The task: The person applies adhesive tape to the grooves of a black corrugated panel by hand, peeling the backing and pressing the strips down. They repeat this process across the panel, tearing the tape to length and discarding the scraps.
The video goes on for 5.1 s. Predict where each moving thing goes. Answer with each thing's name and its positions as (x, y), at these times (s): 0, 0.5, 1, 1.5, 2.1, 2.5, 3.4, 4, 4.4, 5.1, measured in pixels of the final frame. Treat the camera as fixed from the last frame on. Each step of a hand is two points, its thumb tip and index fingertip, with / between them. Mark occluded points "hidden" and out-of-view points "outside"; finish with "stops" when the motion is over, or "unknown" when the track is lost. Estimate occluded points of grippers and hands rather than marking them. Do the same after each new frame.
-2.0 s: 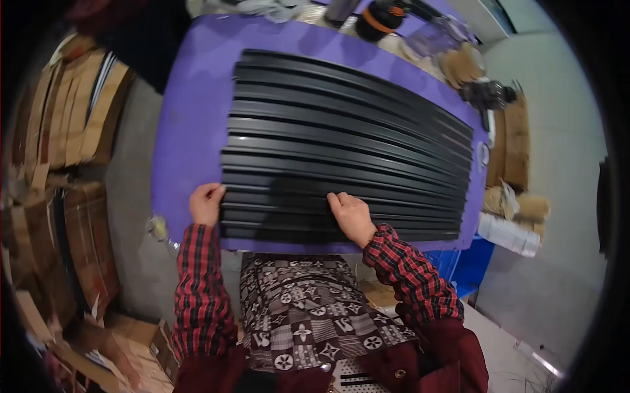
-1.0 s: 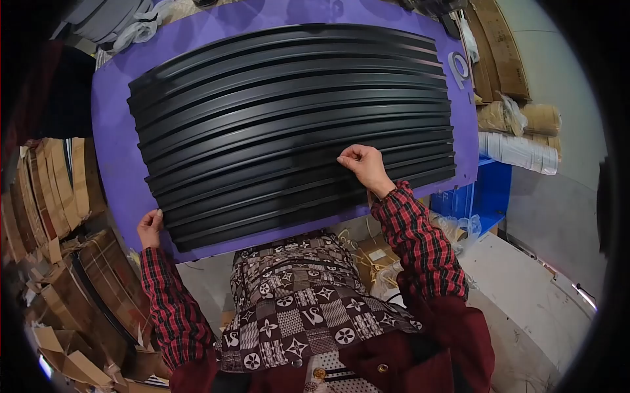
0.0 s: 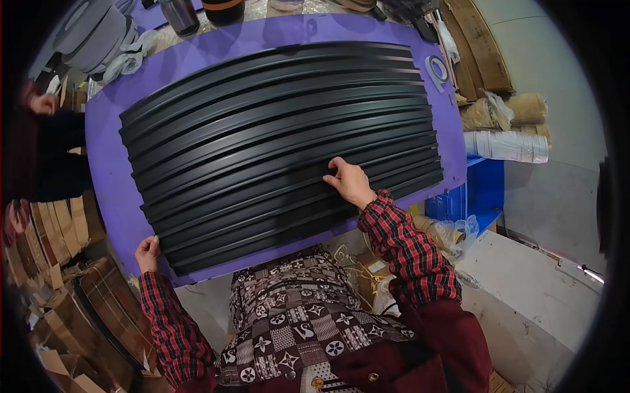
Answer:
black adhesive tape with tan backing: (325, 176) (353, 173) (414, 172) (463, 179) (429, 162) (440, 148) (433, 148) (434, 144) (481, 167) (484, 278)
left hand: (155, 237)/(156, 238) (148, 236)/(145, 239) (356, 208)/(343, 191) (459, 202)/(452, 169) (456, 192)/(455, 184) (298, 183)/(295, 179) (273, 186)/(269, 186) (432, 145)/(431, 143) (463, 165)/(460, 164) (484, 273)/(485, 244)
right hand: (328, 178)/(334, 169) (382, 170)/(381, 170) (471, 173)/(469, 174) (558, 188)/(556, 186) (452, 169)/(447, 162) (439, 150)/(438, 148) (435, 145)/(436, 146) (435, 147)/(435, 143) (485, 151)/(483, 147) (521, 259)/(519, 253)

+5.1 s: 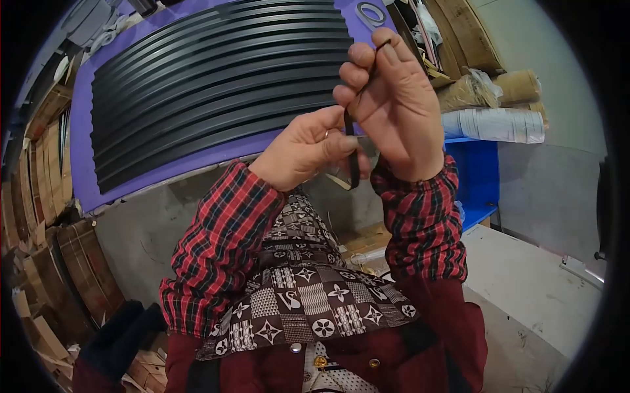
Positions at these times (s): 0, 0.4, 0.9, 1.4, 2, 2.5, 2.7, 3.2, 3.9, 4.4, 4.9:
black adhesive tape with tan backing: (351, 142) (353, 93) (290, 102) (98, 131) (95, 146) (134, 117) (174, 100) (191, 97) (204, 88) (179, 88) (298, 58)
left hand: (351, 135)/(364, 106) (244, 114)/(251, 116) (181, 151)/(187, 142) (95, 152)/(96, 152) (93, 151)/(94, 151) (95, 148)/(97, 152) (98, 151)/(100, 155) (94, 150)/(96, 154) (94, 150)/(96, 153) (172, 112)/(177, 114) (279, 87)/(263, 69)
right hand: (401, 58)/(380, 42) (541, 123)/(543, 119) unknown

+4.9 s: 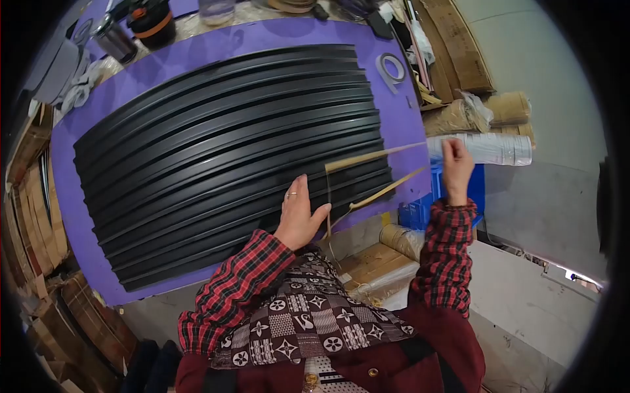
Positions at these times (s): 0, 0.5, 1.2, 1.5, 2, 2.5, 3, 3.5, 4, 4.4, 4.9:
black adhesive tape with tan backing: (340, 165) (412, 143) (388, 162) (388, 163) (388, 164) (393, 167) (391, 174) (388, 178) (394, 173) (428, 182) (379, 275)
left hand: (325, 207)/(302, 176) (408, 160)/(401, 146) (187, 199)/(185, 194) (184, 202)/(182, 200) (183, 202)/(181, 201) (357, 141)/(357, 137) (377, 140)/(374, 138) (378, 141)/(375, 139) (378, 141)/(374, 138) (421, 182)/(419, 177) (373, 275)/(368, 276)
right hand: (444, 142)/(444, 144) (491, 137)/(494, 125) (382, 149)/(380, 144) (381, 146)/(382, 145) (381, 141)/(383, 141) (383, 141)/(384, 141) (386, 144)/(387, 139) (382, 142)/(385, 142) (393, 138)/(390, 136) (439, 164)/(437, 160) (398, 277)/(409, 259)

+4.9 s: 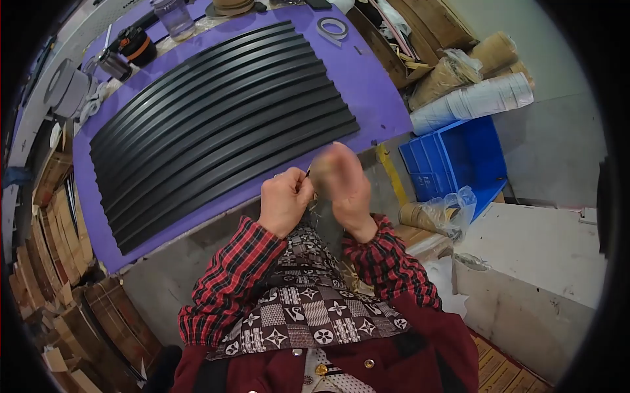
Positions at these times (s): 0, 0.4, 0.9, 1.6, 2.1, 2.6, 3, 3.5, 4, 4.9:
black adhesive tape with tan backing: (309, 175) (335, 202) (338, 165) (281, 181) (306, 179) (92, 189) (103, 202) (105, 201) (128, 176) (188, 170)
left hand: (308, 180)/(303, 183) (324, 203)/(321, 199) (273, 190)/(269, 190) (182, 233)/(180, 233) (210, 241)/(210, 232) (103, 206)/(104, 206) (101, 205)/(102, 204) (101, 203)/(104, 204) stops
right hand: (328, 169)/(337, 146) (374, 174)/(356, 162) (426, 128)/(409, 124) (458, 111)/(455, 102) unknown

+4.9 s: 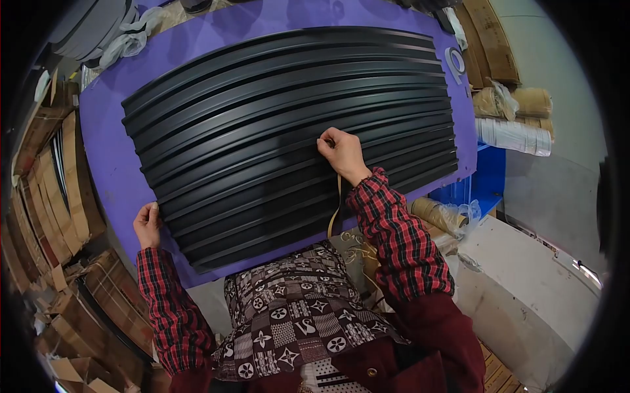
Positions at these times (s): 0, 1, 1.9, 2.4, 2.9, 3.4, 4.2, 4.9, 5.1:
black adhesive tape with tan backing: (339, 187) (394, 153) (468, 149) (469, 164) (458, 160) (457, 160) (459, 157) (459, 160) (469, 153)
left hand: (153, 204)/(157, 205) (152, 205)/(155, 204) (473, 164)/(468, 158) (355, 138)/(350, 136) (259, 153)/(254, 152) (261, 151)/(256, 151) (449, 111)/(446, 108) stops
right hand: (320, 141)/(324, 141) (475, 137)/(473, 130) (513, 137)/(516, 126) (459, 124)/(457, 122) (446, 112)/(448, 113) (445, 111)/(446, 112) (458, 110)/(456, 110) (451, 114)/(450, 112) (465, 113)/(464, 113)

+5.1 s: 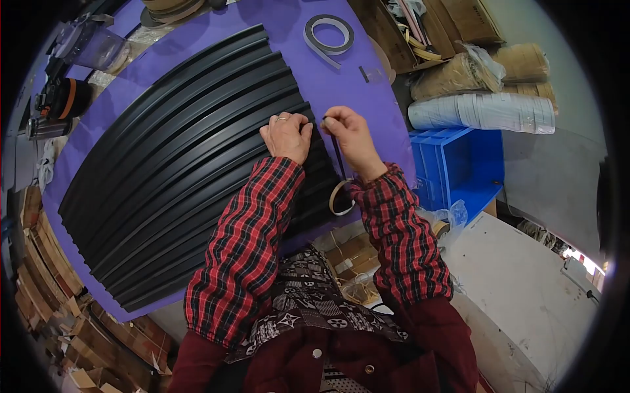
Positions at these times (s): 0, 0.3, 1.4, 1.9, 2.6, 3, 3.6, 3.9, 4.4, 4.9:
black adhesive tape with tan backing: (343, 192) (363, 202) (412, 223) (335, 196) (120, 271) (89, 258) (89, 250) (91, 248) (107, 260) (110, 261)
left hand: (308, 125)/(304, 122) (352, 156)/(360, 143) (398, 234)/(407, 203) (234, 192)/(236, 182) (95, 265)/(93, 260) (90, 262)/(90, 261) stops
right hand: (326, 123)/(327, 123) (393, 142)/(391, 138) (506, 205)/(507, 195) (542, 211)/(554, 200) (104, 245)/(100, 242) (87, 263)/(87, 258) (88, 259)/(90, 257) (92, 251)/(92, 249) (98, 250)/(101, 249) (99, 248)/(101, 245)

